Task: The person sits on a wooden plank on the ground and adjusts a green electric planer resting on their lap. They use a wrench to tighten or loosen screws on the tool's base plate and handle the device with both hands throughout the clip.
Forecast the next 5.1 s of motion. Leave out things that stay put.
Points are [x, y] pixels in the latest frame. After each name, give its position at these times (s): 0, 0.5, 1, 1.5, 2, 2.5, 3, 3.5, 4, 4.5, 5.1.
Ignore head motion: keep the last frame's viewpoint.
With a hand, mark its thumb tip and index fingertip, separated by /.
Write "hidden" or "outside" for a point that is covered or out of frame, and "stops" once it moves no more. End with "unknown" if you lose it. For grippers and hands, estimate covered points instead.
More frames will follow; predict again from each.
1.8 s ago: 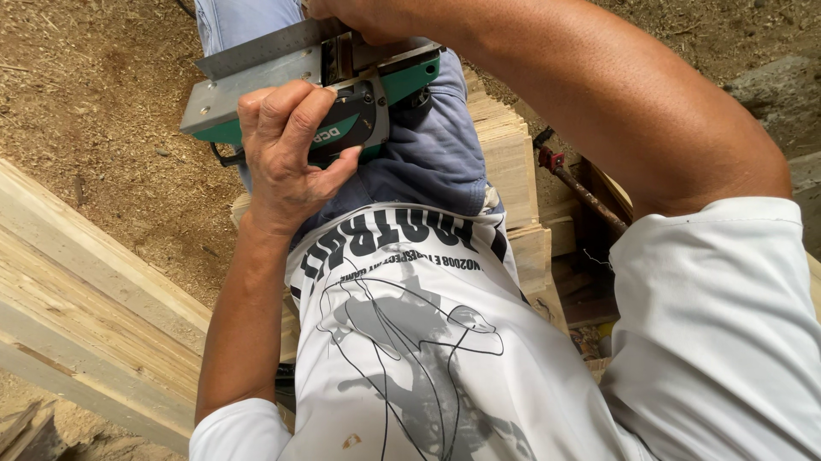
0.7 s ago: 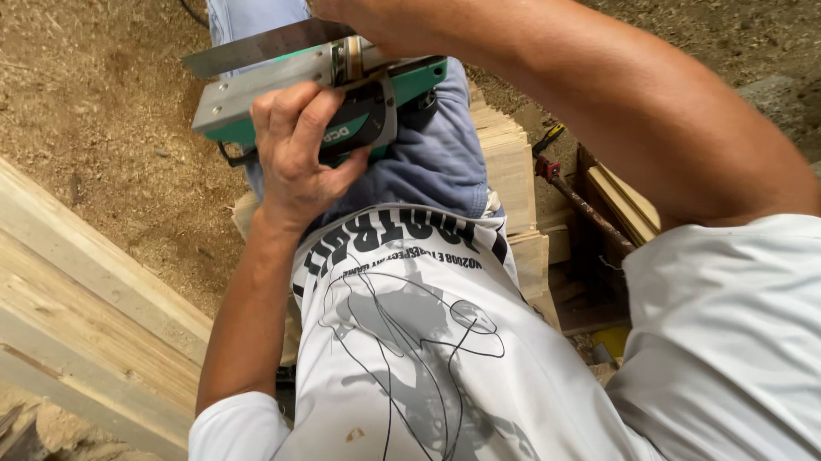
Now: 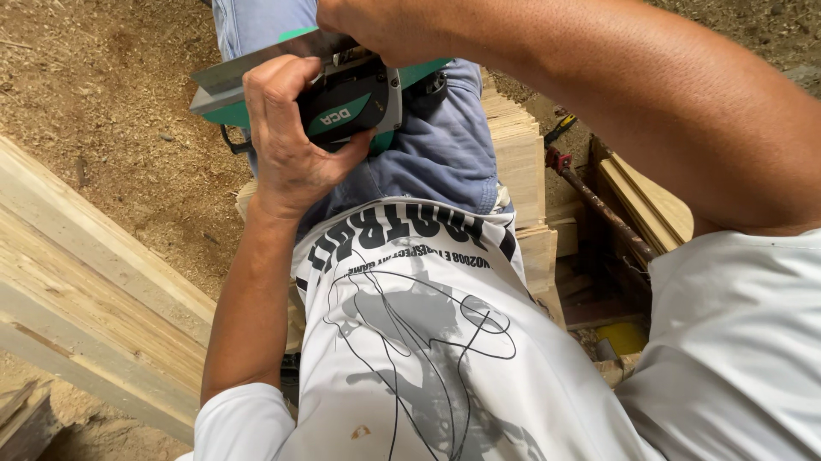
green electric planer: [327, 100] [329, 98] [326, 97] [326, 101] [334, 99] [325, 102] [326, 102] [330, 101] [334, 94] [336, 99] [333, 72]
flat steel ruler: [272, 59] [270, 54] [270, 60] [269, 68] outside [278, 48] [289, 64] [293, 61] [295, 59] [297, 60] [563, 9]
left hand: [368, 122]/[315, 66] [365, 126]/[323, 63] [361, 125]/[332, 76] [365, 131]/[336, 83] [394, 155]/[388, 124] [383, 141]/[356, 94] [385, 128]/[329, 82] [389, 119]/[331, 70] [385, 118]/[327, 69] [383, 118]/[327, 77] [366, 113]/[309, 66]
right hand: [359, 40]/[352, 26] [366, 48]/[345, 36] [360, 41]/[345, 41] [363, 43]/[356, 47] outside [397, 11]/[316, 0] [383, 35]/[320, 24] [376, 35]/[317, 28] [365, 36]/[322, 23] [373, 47]/[321, 25] [494, 33]/[537, 14]

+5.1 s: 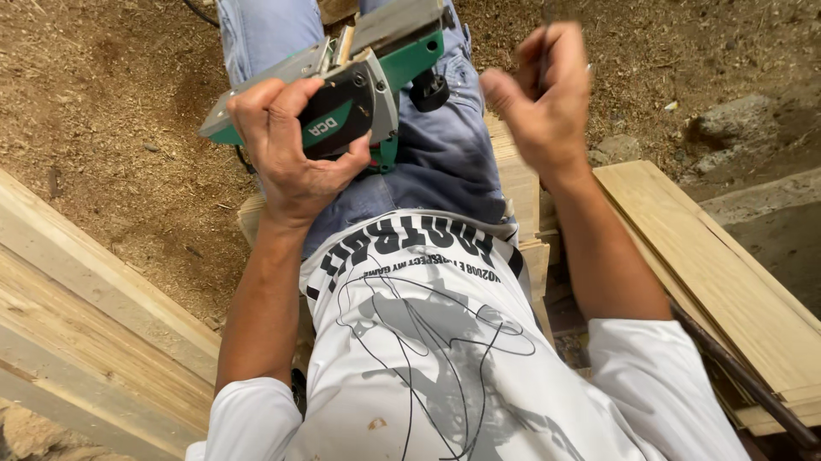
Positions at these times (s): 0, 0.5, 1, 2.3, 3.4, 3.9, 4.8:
green electric planer: [336, 92] [304, 98] [323, 103] [363, 105] stops
flat steel ruler: [545, 51] [447, 30] hidden [327, 64] stops
left hand: [363, 131]/[315, 86] [344, 129]/[282, 92] [375, 154]/[342, 111] [410, 142]/[355, 79] [409, 136]/[365, 85] [413, 133]/[388, 88] [408, 135]/[388, 90]
right hand: [485, 66]/[522, 53] [406, 106]/[412, 84] outside [410, 45]/[385, 33] [419, 59]/[381, 40] [411, 57]/[371, 33] [400, 71]/[359, 37]

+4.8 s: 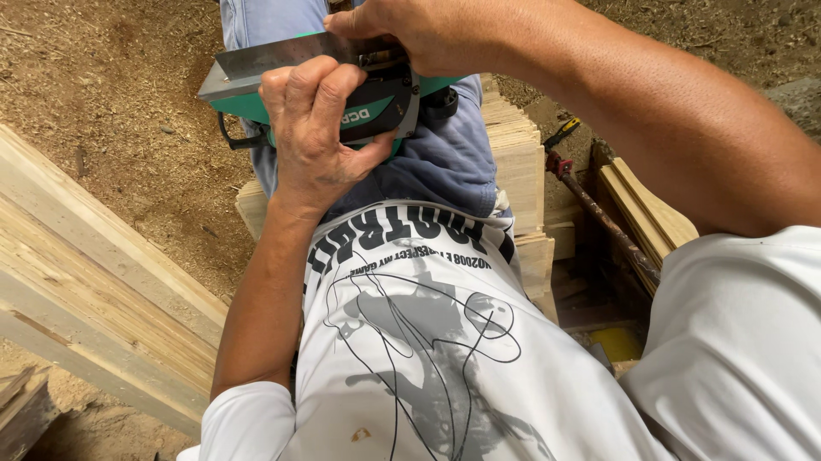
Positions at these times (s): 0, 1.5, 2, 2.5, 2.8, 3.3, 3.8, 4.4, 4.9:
left hand: [391, 125]/[363, 78] [392, 118]/[361, 74] [397, 125]/[326, 65] [394, 127]/[333, 68] [394, 125]/[307, 78] [390, 130]/[326, 75] [393, 126]/[363, 77] stops
right hand: [383, 55]/[337, 19] [377, 52]/[338, 32] [383, 56]/[338, 26] [381, 58]/[341, 33] [395, 56]/[335, 27] [395, 65]/[332, 33] [376, 56]/[337, 40] [387, 68]/[338, 49] [383, 60]/[334, 42]

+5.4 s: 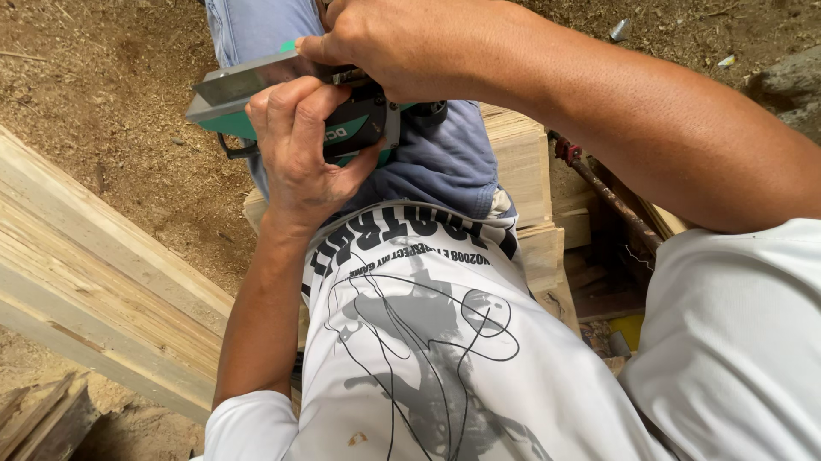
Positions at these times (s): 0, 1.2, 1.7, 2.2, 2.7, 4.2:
flat steel ruler: [272, 74] [274, 80] [274, 84] [260, 67] [283, 49] [285, 53]
left hand: [379, 134]/[345, 90] [381, 137]/[345, 97] [380, 140]/[345, 99] [381, 141]/[345, 99] [372, 140]/[342, 101] [371, 143]/[341, 106]
right hand: [356, 70]/[303, 45] [375, 69]/[305, 45] [371, 74]/[307, 51] [351, 58]/[306, 38] [352, 27]/[316, 15] [368, 44]/[311, 24]

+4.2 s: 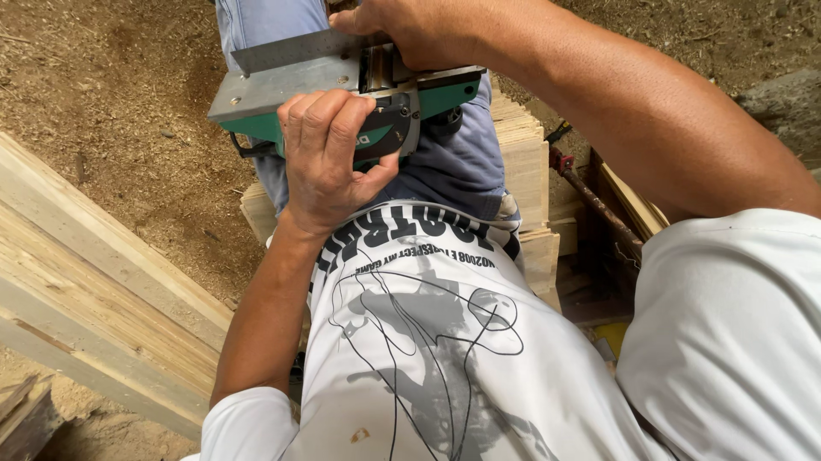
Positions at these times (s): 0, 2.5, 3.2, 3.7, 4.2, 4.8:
green electric planer: [349, 102] [367, 138] [379, 127] [381, 94] [366, 116] [372, 115]
metal T-handle socket wrench: hidden hidden hidden outside [463, 41] [467, 9]
left hand: [392, 140]/[371, 101] [404, 197]/[397, 155] [423, 193]/[424, 145] [428, 164]/[449, 130] [428, 176]/[449, 149] [426, 180]/[446, 156]

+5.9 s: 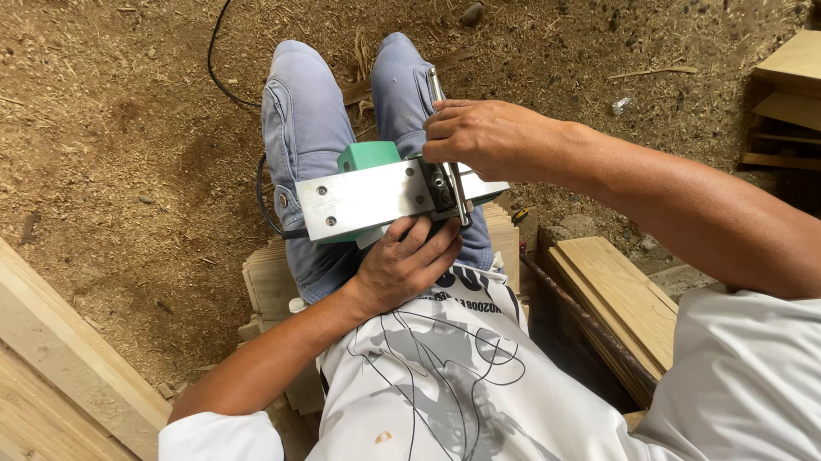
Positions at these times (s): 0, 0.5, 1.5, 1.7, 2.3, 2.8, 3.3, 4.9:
green electric planer: [395, 196] [395, 196] [394, 195] [394, 194] [393, 194] [392, 195] [395, 199] [392, 233]
metal T-handle socket wrench: [448, 149] [449, 152] [477, 178] [472, 182] [470, 184] [447, 191] [438, 151] hidden
left hand: [445, 254]/[454, 240] [445, 255]/[456, 240] [443, 256]/[452, 243] [442, 255]/[451, 241] [443, 256]/[450, 244] [443, 255]/[451, 243] [438, 248]/[460, 224] [416, 254]/[416, 248]
right hand: [450, 149]/[433, 158] [446, 152]/[436, 154] [470, 179]/[452, 179] [470, 189]/[456, 187] [468, 187]/[452, 186] [454, 196]/[458, 179] [450, 163]/[454, 152] unknown

